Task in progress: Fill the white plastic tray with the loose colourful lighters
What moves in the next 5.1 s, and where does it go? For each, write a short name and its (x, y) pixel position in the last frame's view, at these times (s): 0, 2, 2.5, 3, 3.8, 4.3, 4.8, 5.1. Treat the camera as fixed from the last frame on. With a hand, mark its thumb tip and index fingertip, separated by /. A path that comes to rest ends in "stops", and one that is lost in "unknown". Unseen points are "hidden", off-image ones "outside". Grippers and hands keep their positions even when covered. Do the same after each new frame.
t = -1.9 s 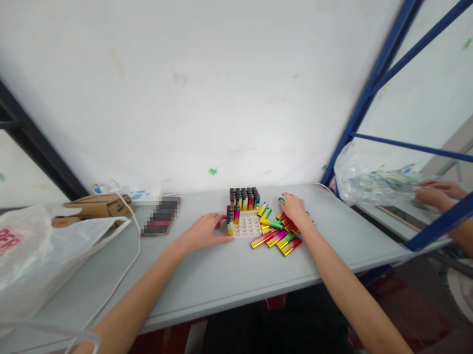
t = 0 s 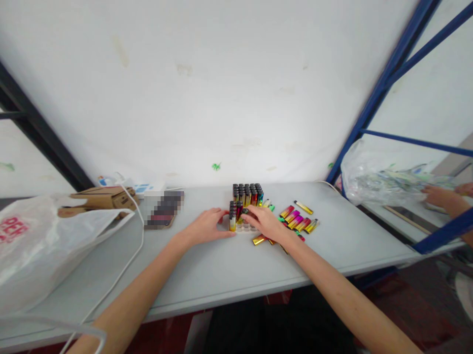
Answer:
green and gold lighter: hidden (271, 201) (270, 205) (249, 219) (240, 218) stops
right hand: (242, 216)/(247, 220) (264, 198)/(267, 206) (262, 201)/(268, 212) (246, 213)/(256, 222) (252, 211)/(255, 217) (266, 206)/(267, 208) (266, 197)/(263, 195) (258, 197)/(256, 204)

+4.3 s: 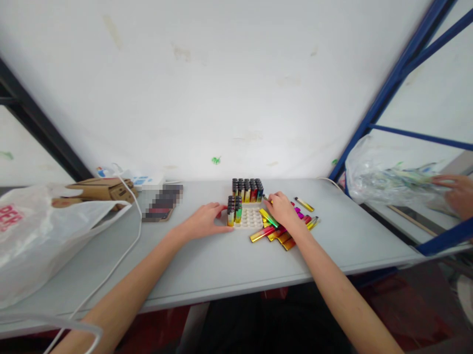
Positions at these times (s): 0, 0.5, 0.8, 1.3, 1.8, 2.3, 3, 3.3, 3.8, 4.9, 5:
silver and gold lighter: (265, 200) (268, 195) (259, 194) (260, 205) (247, 217) (237, 216) (233, 219) stops
magenta and gold lighter: hidden hidden hidden hidden hidden hidden (291, 212) (292, 208) (275, 193) (255, 202) (253, 203)
right hand: (265, 202)/(266, 203) (265, 193)/(263, 190) (257, 193)/(254, 199) (251, 204)/(258, 213) (242, 210)/(252, 219) (232, 221)/(241, 221) (300, 209)/(300, 206) (283, 210)/(291, 204) (268, 189)/(267, 183) (248, 202)/(252, 209) (248, 203)/(251, 210)

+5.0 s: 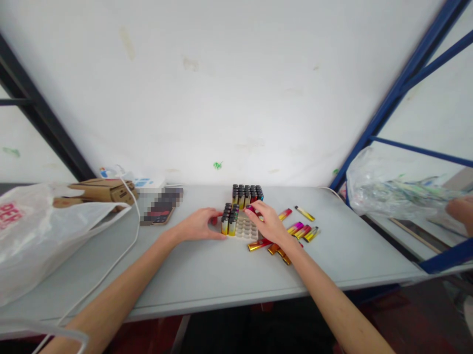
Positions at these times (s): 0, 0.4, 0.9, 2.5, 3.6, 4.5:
magenta and gold lighter: (253, 210) (251, 211) (245, 215) (244, 213) hidden hidden
red and gold lighter: (285, 214) (285, 214) (285, 214) (269, 210) (248, 218) (243, 217)
right hand: (248, 210)/(251, 218) (244, 211)/(253, 220) (242, 214)/(246, 216) (260, 204)/(266, 217) (246, 217)/(250, 221) (292, 216)/(297, 217)

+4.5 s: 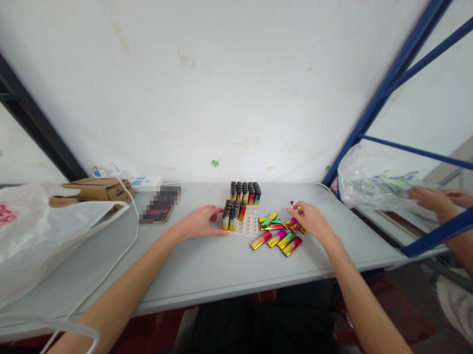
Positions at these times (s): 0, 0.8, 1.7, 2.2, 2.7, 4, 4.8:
magenta and gold lighter: (293, 222) (272, 194) (265, 204) (246, 214) (242, 215) stops
right hand: (288, 210)/(292, 211) (269, 192)/(266, 192) (257, 201)/(262, 211) (245, 213)/(248, 218) (249, 213)/(251, 217) (259, 191)/(255, 199) (261, 195)/(251, 207)

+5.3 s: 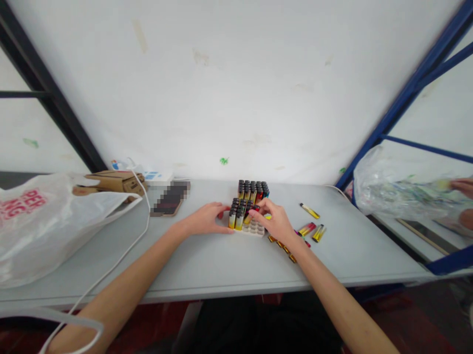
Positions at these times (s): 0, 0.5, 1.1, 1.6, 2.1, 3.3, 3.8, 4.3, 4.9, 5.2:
green and gold lighter: hidden hidden (273, 218) (274, 219) (274, 219) (279, 218) (279, 213) (283, 208) (272, 187) (275, 197)
left hand: (234, 233)/(229, 217) (234, 233)/(230, 217) (235, 233)/(231, 216) (233, 226)/(231, 213) (208, 196)/(200, 198) (222, 213)/(223, 205) (225, 217)/(229, 211) (226, 216)/(231, 211) (229, 225)/(233, 214) (235, 232)/(231, 216)
right hand: (250, 213)/(256, 214) (243, 225)/(255, 225) (281, 220)/(276, 214) (280, 224)/(276, 217) (280, 225)/(276, 217) (280, 225)/(278, 219) (280, 216)/(279, 213) (281, 210)/(280, 207) (269, 181)/(267, 189) (267, 192)/(274, 206)

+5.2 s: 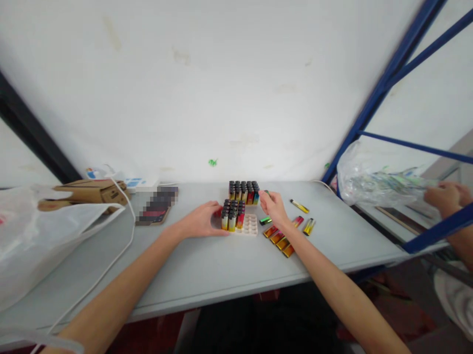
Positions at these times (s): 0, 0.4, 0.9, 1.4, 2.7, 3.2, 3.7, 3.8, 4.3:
green and gold lighter: (267, 196) (264, 201) (260, 203) (259, 205) (244, 218) stops
green and gold lighter: (266, 220) (266, 220) (266, 220) (266, 220) (266, 220) (266, 220) (266, 220) (268, 215) (265, 197)
right hand: (258, 191)/(266, 205) (254, 197)/(262, 207) (250, 201)/(259, 210) (250, 204)/(258, 211) (243, 222)/(242, 207) (249, 213)/(246, 201) (268, 221)/(265, 215) (266, 217)/(265, 214) (260, 199)/(258, 195)

